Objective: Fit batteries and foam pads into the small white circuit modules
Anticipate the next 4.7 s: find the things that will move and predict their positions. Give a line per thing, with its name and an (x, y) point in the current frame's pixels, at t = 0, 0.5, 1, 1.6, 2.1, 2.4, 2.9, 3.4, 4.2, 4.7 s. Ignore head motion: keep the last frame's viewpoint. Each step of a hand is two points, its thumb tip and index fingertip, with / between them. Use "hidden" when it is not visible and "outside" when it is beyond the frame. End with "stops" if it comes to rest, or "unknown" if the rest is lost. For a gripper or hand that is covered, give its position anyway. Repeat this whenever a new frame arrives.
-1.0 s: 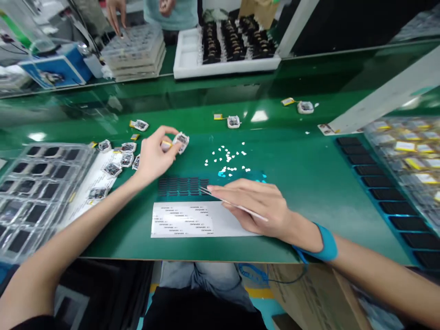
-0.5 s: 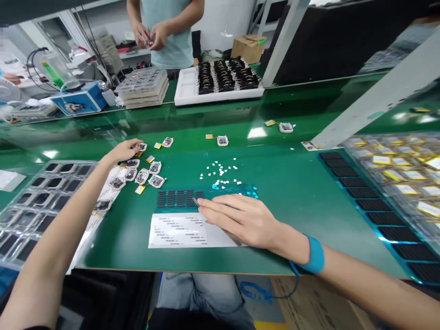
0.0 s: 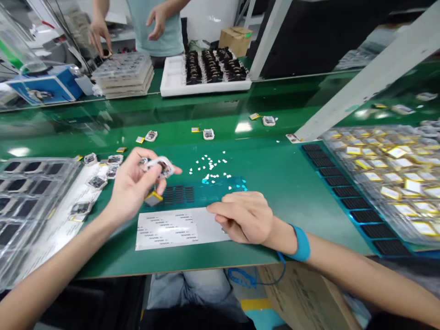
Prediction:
metal tweezers: (199, 213) (215, 231) (210, 232) (217, 229) (213, 234) (217, 229) (229, 181) (213, 223) (209, 205) (232, 192)
white circuit module with battery: (162, 167) (184, 209) (184, 208) (185, 213) (185, 216) (185, 215) (181, 206) (182, 207) (185, 215) (178, 210)
left hand: (164, 164)/(155, 162) (189, 209)/(199, 197) (187, 206)/(198, 199) (194, 208)/(197, 211) (192, 210)/(195, 215) (190, 208)/(194, 210) (188, 201)/(190, 199) (188, 203)/(185, 199) (191, 214)/(183, 212) (181, 214)/(196, 210)
right hand: (216, 211)/(208, 210) (196, 219)/(193, 204) (197, 210)/(194, 208) (205, 206)/(193, 204) (205, 213)/(195, 207) (205, 206)/(194, 205) (225, 173)/(207, 161) (204, 206)/(194, 201) (188, 211)/(189, 207) (219, 184)/(199, 201)

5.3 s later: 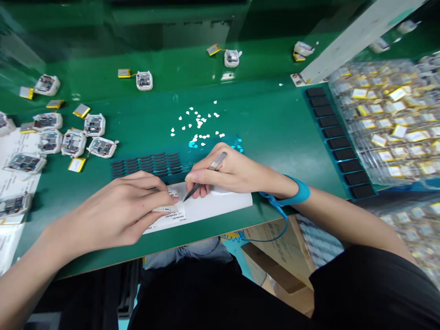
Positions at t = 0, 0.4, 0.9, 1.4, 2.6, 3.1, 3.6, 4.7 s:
metal tweezers: (206, 176) (204, 165) (214, 153) (207, 154) (205, 155) (220, 135) (202, 143) (211, 169)
white circuit module with battery: (166, 208) (165, 207) (159, 186) (169, 193) (171, 196) (148, 164) (166, 182) (115, 137)
left hand: (167, 209)/(177, 210) (166, 208)/(177, 208) (170, 198)/(172, 179) (176, 204)/(185, 184) (173, 206)/(188, 184) (151, 166)/(157, 152) (164, 178)/(173, 180) (119, 137)/(123, 142)
right hand: (183, 183)/(188, 195) (184, 179)/(190, 184) (198, 152)/(187, 167) (192, 154)/(184, 173) (188, 156)/(182, 174) (200, 140)/(194, 151) (191, 149)/(185, 152) (193, 167)/(175, 169)

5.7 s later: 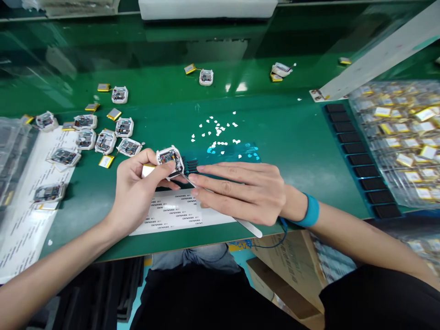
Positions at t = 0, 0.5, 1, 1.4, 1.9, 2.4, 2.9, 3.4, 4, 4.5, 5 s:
metal tweezers: (237, 218) (237, 202) (239, 199) (245, 187) (237, 194) (235, 196) (233, 198) (237, 217) (225, 211) (237, 190) (229, 203)
white circuit module with battery: (170, 162) (178, 162) (171, 157) (47, 83) (30, 91) stops
white circuit module with battery: (120, 94) (120, 94) (120, 94) (120, 94) (67, 92) (90, 80) (201, 189) (192, 185) (188, 183) (187, 181) (191, 195)
left hand: (176, 164)/(162, 173) (183, 165)/(179, 162) (183, 163)/(173, 155) (74, 82)/(64, 75) (103, 99)/(102, 90) (132, 92)/(124, 95) (211, 187)/(209, 179) (202, 182)/(200, 176) (194, 183)/(203, 171) (193, 176)/(199, 169) (196, 187)/(209, 191)
right hand: (205, 200)/(195, 196) (208, 196)/(197, 190) (212, 189)/(200, 184) (223, 174)/(209, 176) (219, 180)/(200, 180) (219, 177)/(204, 181) (218, 182)/(208, 173) (210, 183)/(208, 182) (206, 185)/(200, 182) (211, 182)/(203, 181) (211, 183)/(206, 185)

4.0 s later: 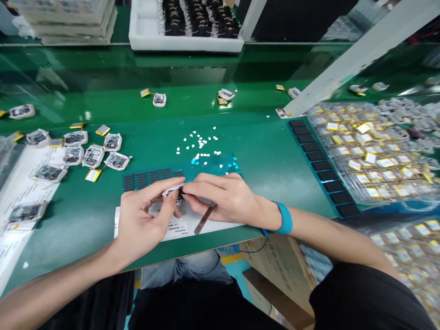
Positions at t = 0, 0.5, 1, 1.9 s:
metal tweezers: (206, 217) (214, 196) (209, 208) (214, 210)
white circuit module with battery: (174, 192) (172, 190) (177, 202) (175, 200)
left hand: (177, 192)/(186, 180) (175, 185)/(182, 179) (179, 196)/(191, 199) (180, 192)/(186, 193)
right hand: (188, 193)/(183, 191) (192, 191)/(184, 189) (192, 192)/(187, 193) (201, 180)/(192, 177)

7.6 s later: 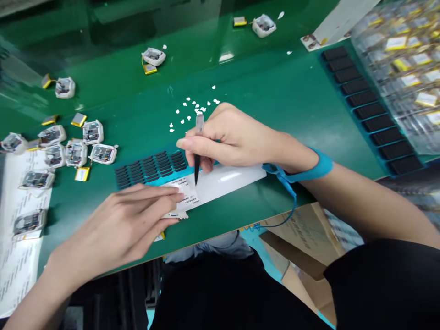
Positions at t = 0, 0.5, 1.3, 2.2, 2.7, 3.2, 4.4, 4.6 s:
metal tweezers: (198, 149) (189, 152) (224, 88) (187, 134) (188, 143) (198, 124) hidden hidden
white circuit module with battery: (175, 214) (176, 209) (155, 188) (171, 189) (169, 194) (129, 162) (169, 171) (150, 204)
small white adhesive pad: hidden hidden (164, 158) (156, 192) (153, 192) hidden hidden hidden
left hand: (174, 218)/(181, 207) (174, 217)/(181, 208) (161, 180)/(157, 175) (177, 199)/(180, 173) (173, 191)/(178, 178) (129, 157)/(134, 153) (170, 182)/(175, 169) (135, 203)/(145, 202)
right hand: (177, 144)/(196, 172) (173, 167)/(193, 182) (199, 73)/(196, 120) (158, 137)/(174, 165) (160, 159)/(167, 179) (176, 141)/(196, 158) unknown

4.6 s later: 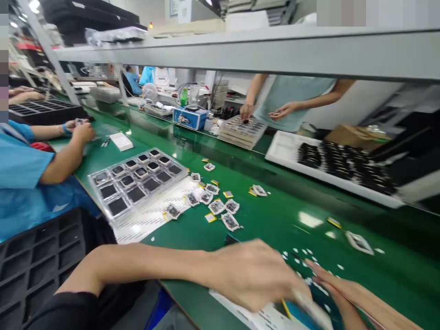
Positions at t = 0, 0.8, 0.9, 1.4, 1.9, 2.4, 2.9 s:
white circuit module with battery: (313, 310) (271, 246) (273, 249) (272, 253) (276, 261) (279, 259) (236, 171)
left hand: (296, 293)/(302, 302) (283, 251)/(267, 246) (282, 254)/(267, 249) (277, 257)/(262, 255) (280, 267)/(263, 265) (288, 267)/(271, 260) (237, 179)/(236, 171)
right hand: (319, 281)/(306, 271) (297, 316)/(295, 299) (292, 315)/(291, 297) (289, 322)/(283, 297) (291, 315)/(283, 301) (298, 314)/(290, 292) (307, 317)/(302, 302)

